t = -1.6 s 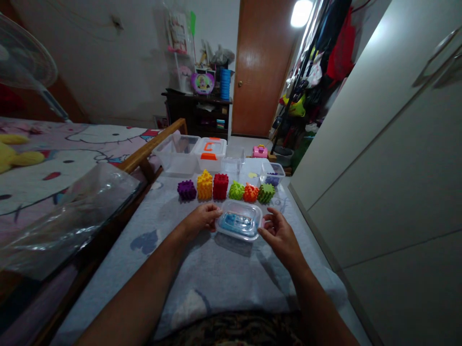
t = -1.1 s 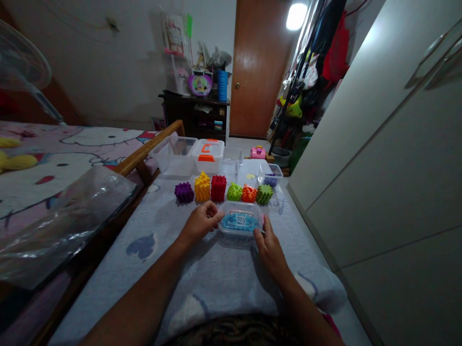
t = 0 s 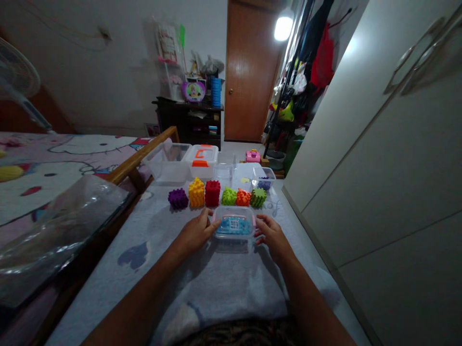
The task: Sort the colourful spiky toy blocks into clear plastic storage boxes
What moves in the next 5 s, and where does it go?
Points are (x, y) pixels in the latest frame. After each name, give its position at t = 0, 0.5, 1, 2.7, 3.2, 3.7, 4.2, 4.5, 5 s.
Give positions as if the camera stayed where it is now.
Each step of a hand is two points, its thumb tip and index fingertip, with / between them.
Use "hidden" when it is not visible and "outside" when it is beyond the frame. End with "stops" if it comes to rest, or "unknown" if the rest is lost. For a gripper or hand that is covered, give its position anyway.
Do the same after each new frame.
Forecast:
small clear lidded box of blue blocks: (234, 224) (273, 219) (285, 198) (279, 196) stops
clear plastic clamshell box: (225, 167) (225, 167) (225, 167) (225, 167) (229, 166) (232, 164) (240, 159) (231, 208) (222, 236)
left hand: (220, 219)/(216, 215) (249, 219)/(249, 209) (230, 230)/(233, 223) (235, 170)/(235, 167) unknown
right hand: (255, 221)/(255, 219) (290, 222)/(293, 222) (295, 204)/(298, 209) (242, 176)/(241, 173) unknown

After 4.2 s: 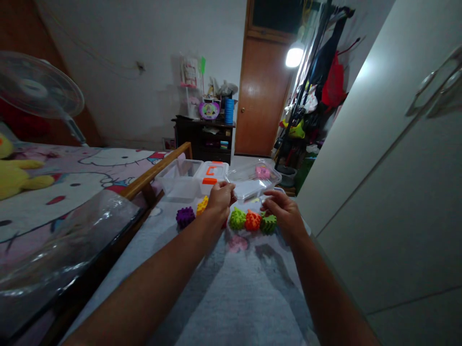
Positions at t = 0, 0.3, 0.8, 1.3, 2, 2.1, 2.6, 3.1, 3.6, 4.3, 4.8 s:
clear plastic clamshell box: (251, 181) (240, 238) (228, 270) (222, 268) (218, 275) (218, 275) (214, 270) (218, 272) stops
left hand: (236, 184)/(229, 185) (213, 233)/(206, 228) (197, 298)/(196, 237) (211, 295)/(197, 230) (186, 299)/(191, 235) (184, 299)/(192, 235) (193, 286)/(190, 233) (187, 273)/(190, 233) (189, 266)/(190, 232) (189, 266)/(190, 232) (191, 280)/(191, 233)
right hand: (266, 201)/(265, 196) (281, 230)/(274, 229) (248, 290)/(259, 233) (239, 296)/(234, 234) (290, 310)/(290, 264) (284, 313)/(285, 263) (285, 308)/(286, 264) (273, 231)/(267, 206) (271, 228)/(260, 209) (270, 230)/(262, 209) (267, 228)/(260, 206)

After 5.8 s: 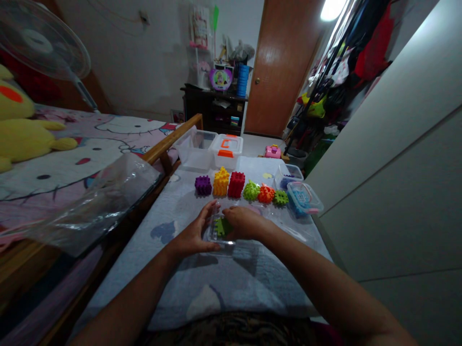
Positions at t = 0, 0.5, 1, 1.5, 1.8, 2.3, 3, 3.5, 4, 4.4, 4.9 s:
clear plastic clamshell box: (230, 235) (235, 232) (238, 232) stops
stack of green spiky blocks: (281, 198) (281, 198) (277, 199) (277, 199) (276, 200) (276, 201) (255, 219) (246, 232) (243, 232) (240, 229) (249, 230)
right hand: (228, 237)/(224, 219) (247, 218)/(243, 207) (281, 209)/(275, 191) (280, 205)/(275, 190) (280, 205)/(275, 189) (282, 207)/(277, 190) (264, 228)/(255, 212) (249, 230)/(246, 226) (244, 234)/(240, 224) (244, 237)/(242, 219) (288, 260)/(288, 224)

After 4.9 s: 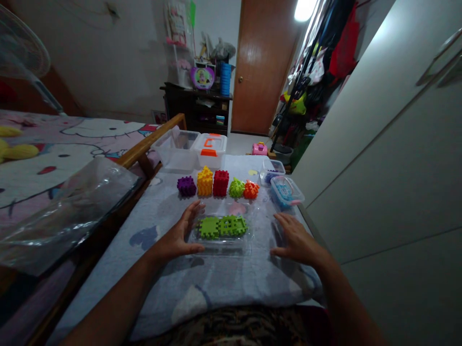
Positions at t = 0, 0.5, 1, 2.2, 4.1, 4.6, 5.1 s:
clear plastic clamshell box: (223, 231) (223, 231) (222, 230) (219, 230) (247, 160) (245, 163) (253, 159)
stack of green spiky blocks: (209, 228) (209, 228) (209, 228) (209, 228) (238, 158) (235, 161) (245, 160)
stack of green spiky blocks: (233, 226) (233, 226) (233, 226) (233, 226) (253, 159) (250, 162) (257, 156)
left hand: (203, 247)/(199, 202) (203, 244)/(199, 201) (197, 237)/(197, 202) (201, 220)/(201, 208) (230, 150)/(230, 150) (231, 153)/(229, 155) (233, 149)/(233, 152)
right hand: (274, 251)/(273, 217) (272, 254)/(274, 214) (276, 251)/(277, 214) (221, 252)/(223, 209) (266, 159)/(271, 161) (261, 161)/(266, 162) (269, 154)/(272, 154)

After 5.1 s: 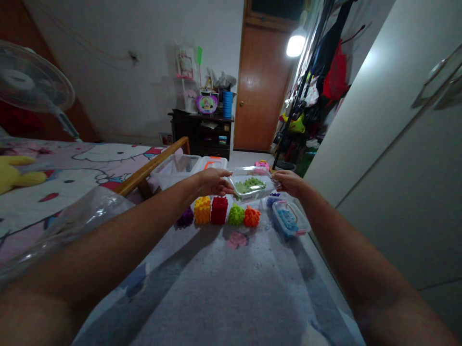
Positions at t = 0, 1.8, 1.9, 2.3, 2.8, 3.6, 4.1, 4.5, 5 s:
stack of green spiky blocks: (243, 186) (246, 192) (247, 194) hidden hidden hidden hidden hidden (251, 193)
right hand: (269, 178)/(272, 178) (252, 193)/(248, 192) (251, 194)/(248, 193) (248, 197)/(247, 194) (228, 192)/(223, 192) (237, 194)/(231, 195) (239, 200)/(234, 191) (235, 195)/(230, 190) (222, 198)/(215, 197)

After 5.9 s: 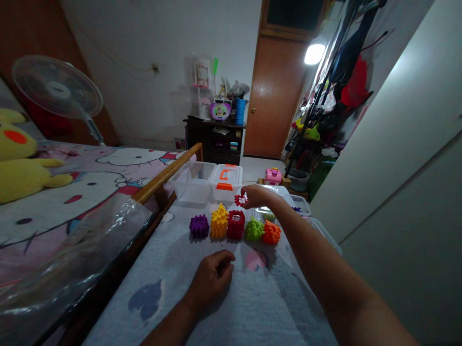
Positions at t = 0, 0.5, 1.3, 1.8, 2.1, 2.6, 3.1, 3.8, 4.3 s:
flat red spiky block: (240, 200) (236, 213) stops
clear storage box with orange handle: (227, 180) (227, 180) (226, 178) (232, 176) (246, 162) (260, 254) (245, 289) (240, 289) (226, 296)
left hand: (231, 267)/(235, 265) (219, 219)/(220, 217) (227, 176)/(227, 180) (231, 173)/(230, 177) (231, 163)/(230, 163) (218, 247)/(218, 238) (214, 272)/(212, 257) (203, 273)/(205, 256) (192, 277)/(195, 258)
right hand: (245, 208)/(242, 198) (240, 223)/(239, 211) (239, 190)/(234, 184) (243, 187)/(237, 180) (274, 167)/(274, 159) (304, 233)/(292, 222) (281, 272)/(270, 259) (290, 270)/(280, 265) (238, 276)/(235, 276)

